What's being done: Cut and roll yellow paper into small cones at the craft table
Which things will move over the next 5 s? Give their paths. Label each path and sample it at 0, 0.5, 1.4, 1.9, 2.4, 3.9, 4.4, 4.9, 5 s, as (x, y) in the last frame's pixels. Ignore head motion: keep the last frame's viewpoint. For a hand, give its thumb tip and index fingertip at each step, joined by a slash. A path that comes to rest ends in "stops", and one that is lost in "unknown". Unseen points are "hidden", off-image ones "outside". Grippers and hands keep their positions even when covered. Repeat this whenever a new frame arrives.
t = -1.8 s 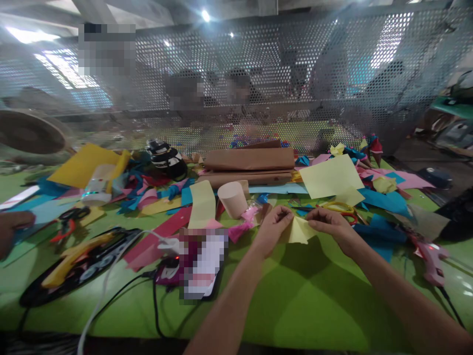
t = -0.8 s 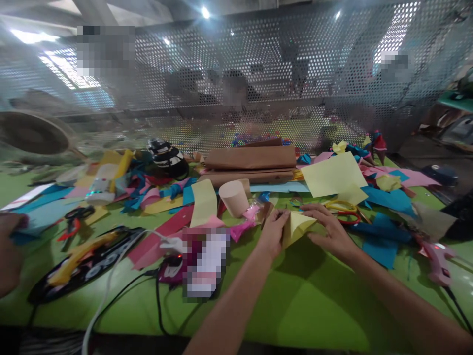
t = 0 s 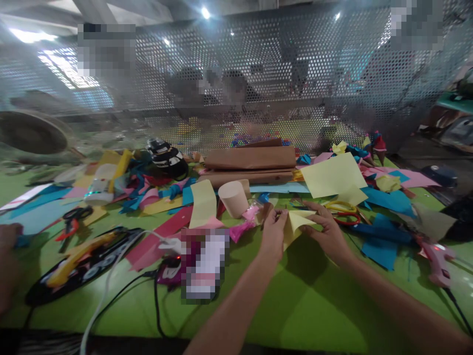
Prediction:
folded pale yellow paper: (297, 223) (295, 222) (302, 237) (305, 231) (297, 221) (302, 225) (303, 228) stops
left hand: (289, 210)/(285, 214) (289, 209)/(286, 210) (301, 217)/(300, 219) (303, 219)/(302, 221) (291, 209)/(292, 209) (295, 211)/(300, 214) (297, 214)/(300, 213) (299, 216)/(304, 218) (299, 216)/(303, 219)
right hand: (302, 224)/(298, 221) (316, 221)/(311, 209) (305, 224)/(310, 231) (309, 225)/(311, 225) (309, 222)/(310, 204) (305, 237)/(298, 228) (304, 239)/(296, 230) (309, 231)/(296, 224) (313, 226)/(301, 213)

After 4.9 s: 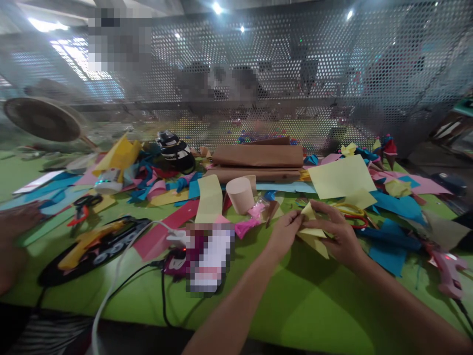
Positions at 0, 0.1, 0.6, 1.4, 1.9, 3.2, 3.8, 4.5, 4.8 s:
folded pale yellow paper: (312, 229) (312, 231) (318, 244) (318, 246) (310, 232) (317, 230) (317, 240) (311, 229) (306, 230)
left hand: (307, 216)/(311, 219) (307, 216)/(310, 219) (317, 228)/(317, 235) (315, 231)/(310, 238) (303, 218)/(301, 228) (308, 227)/(314, 227) (311, 228)/(313, 235) (305, 217)/(303, 215) (302, 217)/(302, 217)
right hand: (316, 232)/(304, 223) (321, 227)/(310, 213) (323, 221)/(320, 217) (318, 219)/(322, 224) (325, 223)/(318, 210) (317, 218)/(322, 208) (319, 217)/(319, 216) (325, 214)/(328, 215) (317, 221)/(317, 220)

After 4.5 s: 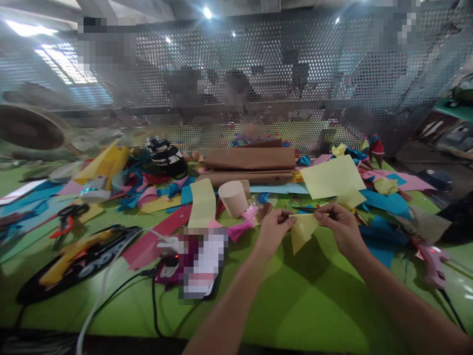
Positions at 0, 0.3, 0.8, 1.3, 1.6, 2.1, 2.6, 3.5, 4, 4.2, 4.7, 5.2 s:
folded pale yellow paper: (303, 230) (298, 230) (296, 228) (296, 225) (305, 225) (308, 217) (311, 221) (308, 218) (301, 210) (290, 204) (310, 223) (313, 234)
left hand: (297, 218)/(295, 216) (294, 218)/(294, 218) (292, 215)/(290, 217) (292, 213)/(289, 216) (297, 218)/(293, 221) (299, 219)/(296, 224) (299, 219)/(298, 228) (300, 220)/(295, 229) (293, 213)/(290, 223) (284, 207)/(282, 217) (298, 218)/(296, 230) (302, 222)/(302, 230)
right hand: (315, 214)/(319, 214) (308, 221)/(309, 220) (308, 220)/(313, 224) (313, 214)/(313, 217) (316, 211)/(314, 211) (308, 221)/(306, 220) (309, 219)/(306, 217) (305, 224)/(300, 216) (303, 229)/(305, 225) (307, 228)/(310, 224) (308, 223)/(306, 217) (312, 217)/(312, 217)

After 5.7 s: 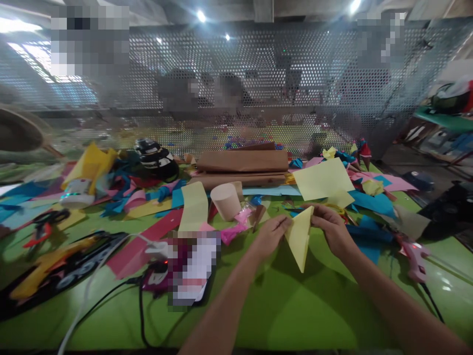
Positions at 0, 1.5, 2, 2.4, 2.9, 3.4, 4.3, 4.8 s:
right hand: (309, 217)/(305, 208) (304, 219)/(304, 212) (303, 220)/(306, 211) (302, 219)/(304, 215) (303, 218)/(305, 224) (306, 214)/(301, 219) (322, 202)/(313, 203) (308, 213)/(300, 212)

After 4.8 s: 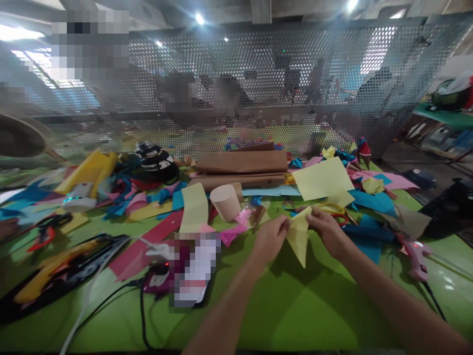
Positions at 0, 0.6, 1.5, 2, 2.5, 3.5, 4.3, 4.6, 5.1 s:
folded pale yellow paper: (299, 235) (307, 235) (299, 219) (301, 220) (300, 220) (303, 228) (296, 233) (293, 244) (288, 234)
left hand: (289, 222)/(289, 231) (296, 227)/(292, 237) (285, 218)/(282, 228) (284, 219)/(282, 230) (284, 219)/(283, 228) (285, 217)/(286, 228) (287, 220)/(288, 225) (291, 229)/(292, 233) (285, 218)/(286, 221)
right hand: (307, 213)/(300, 212) (311, 208)/(307, 216) (302, 219)/(297, 219) (302, 221)/(298, 217) (304, 222)/(301, 213) (306, 222)/(307, 221) (303, 218)/(303, 216) (296, 228)/(296, 229) (299, 223)/(302, 225)

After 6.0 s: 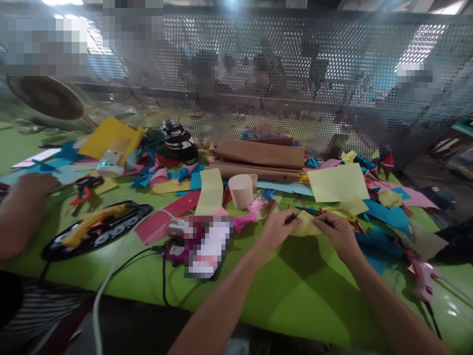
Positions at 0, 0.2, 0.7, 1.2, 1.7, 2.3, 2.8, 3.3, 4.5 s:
folded pale yellow paper: (305, 225) (307, 239) (303, 220) (300, 228) (303, 217) (300, 214) (299, 215) (298, 215) (318, 229)
left hand: (301, 219)/(301, 221) (302, 229)/(303, 230) (303, 222)/(303, 220) (297, 220)/(299, 218) (297, 221)/(301, 217) (305, 216)/(306, 214) (305, 217)/(309, 215) (302, 216)/(299, 217) (315, 231)/(316, 238)
right hand: (314, 220)/(314, 225) (307, 227)/(306, 223) (316, 218)/(319, 220) (315, 224)/(313, 220) (315, 221)/(314, 219) (318, 221)/(318, 218) (315, 221)/(315, 221) (306, 229)/(311, 234) (325, 225)/(325, 222)

